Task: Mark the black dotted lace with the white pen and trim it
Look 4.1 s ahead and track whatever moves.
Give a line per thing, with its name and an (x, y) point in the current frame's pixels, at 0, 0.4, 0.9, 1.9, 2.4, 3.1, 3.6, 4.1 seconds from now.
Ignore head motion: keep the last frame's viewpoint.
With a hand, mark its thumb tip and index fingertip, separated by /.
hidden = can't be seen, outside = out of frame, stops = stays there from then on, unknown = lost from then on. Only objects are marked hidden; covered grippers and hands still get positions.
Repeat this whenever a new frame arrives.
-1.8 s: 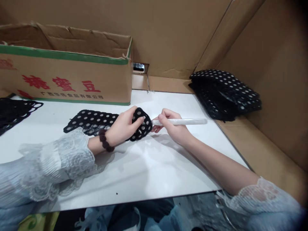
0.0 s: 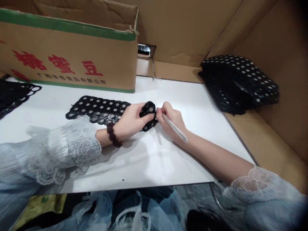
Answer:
black dotted lace strip: (111, 111) (112, 109) (112, 109) (110, 108) (110, 108) (116, 108) stops
white pen: (174, 127) (188, 114) (188, 111) (174, 127) (196, 115) (167, 97) stops
left hand: (155, 115)/(150, 117) (151, 110)/(148, 112) (161, 119)/(153, 116) (154, 119)/(147, 119) (156, 115)/(146, 116) (153, 105)/(151, 108) (157, 111)/(157, 112) (156, 110)/(156, 108)
right hand: (158, 110)/(162, 116) (165, 107)/(170, 117) (166, 104)/(169, 115) (155, 112)/(159, 117) (170, 101)/(176, 106) (162, 109)/(160, 110) (159, 112)/(160, 117) (159, 111)/(162, 115)

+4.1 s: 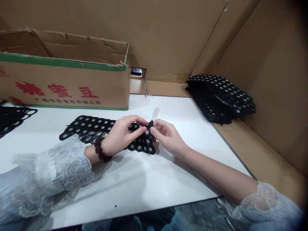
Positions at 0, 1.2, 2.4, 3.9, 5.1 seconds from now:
black dotted lace strip: (107, 128) (106, 130) (105, 130) (105, 130) (97, 127)
left hand: (147, 128)/(147, 125) (137, 119)/(138, 122) (139, 127)/(143, 125) (132, 122)/(138, 123) (127, 121)/(131, 119)
right hand: (150, 128)/(153, 132) (148, 130)/(152, 137) (147, 133)/(149, 142) (150, 127)/(153, 137) (149, 134)/(156, 139)

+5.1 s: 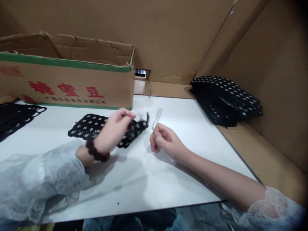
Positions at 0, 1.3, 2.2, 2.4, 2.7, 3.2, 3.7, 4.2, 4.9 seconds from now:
black dotted lace strip: (103, 126) (117, 134) (127, 138) (114, 128) (114, 128) (121, 136) (116, 127) (121, 137) (115, 126)
left hand: (132, 120)/(135, 119) (88, 48)/(83, 54) (133, 112)/(131, 121) (146, 131)/(139, 135) (151, 137)/(145, 141) (81, 41)/(81, 39) (154, 146)/(143, 146) (111, 83)/(109, 83) (152, 144)/(141, 141)
right hand: (153, 134)/(159, 139) (155, 137)/(156, 136) (155, 133)/(157, 133) (152, 134)/(155, 133) (151, 137)/(154, 135) (152, 139)/(158, 134) (149, 138)/(156, 135) (154, 146)/(157, 136) (151, 141)/(153, 133)

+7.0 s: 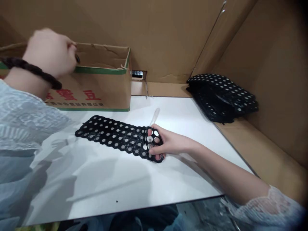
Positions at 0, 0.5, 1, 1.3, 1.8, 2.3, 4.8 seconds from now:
black dotted lace strip: (120, 137) (117, 129) (117, 130) (117, 130) (119, 137) (125, 136) (126, 137)
right hand: (150, 151)/(151, 137) (144, 145)/(147, 135) (144, 144)/(148, 135) (144, 145)/(148, 136) (151, 147)/(149, 136) (152, 132)/(158, 134) (150, 133)/(155, 138)

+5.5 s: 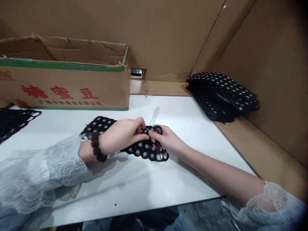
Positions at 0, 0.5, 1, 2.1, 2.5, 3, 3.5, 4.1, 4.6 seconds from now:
black dotted lace strip: (132, 147) (125, 139) (124, 139) (124, 138) (118, 128) (121, 137) (121, 136) (122, 134) (138, 137)
left hand: (148, 134)/(144, 129) (97, 70)/(98, 59) (116, 99)/(111, 99) (110, 90)/(105, 89) (145, 149)/(140, 150) (112, 100)/(109, 101) (121, 111)/(115, 114) (97, 92)/(102, 90) (136, 135)/(124, 130)
right hand: (148, 131)/(154, 138) (147, 132)/(152, 139) (147, 137)/(153, 140) (147, 148)/(146, 142) (145, 147)/(145, 137) (146, 143)/(147, 140) (145, 149)/(149, 137) (146, 146)/(150, 136) (145, 149)/(149, 135)

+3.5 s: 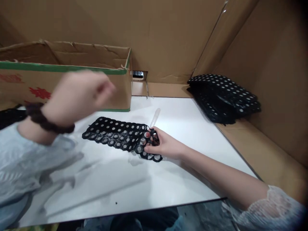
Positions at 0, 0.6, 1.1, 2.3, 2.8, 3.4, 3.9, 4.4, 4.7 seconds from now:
black dotted lace strip: (123, 136) (123, 135) (139, 138) (128, 136) (133, 146) (134, 143) (135, 142) (136, 134) (135, 135)
left hand: (123, 112)/(117, 115) (101, 95)/(105, 92) (137, 136)/(126, 130) (89, 71)/(87, 67) (140, 131)/(135, 136) (136, 123)/(129, 128) (137, 125)/(135, 132) (146, 143)/(136, 149) (142, 145)/(140, 148)
right hand: (146, 149)/(149, 138) (146, 146)/(151, 137) (146, 149)/(150, 136) (150, 134)/(152, 137) (149, 136)/(147, 137) (146, 134)/(152, 139) (145, 136)/(150, 141) (145, 143)/(148, 138) (143, 147)/(147, 140)

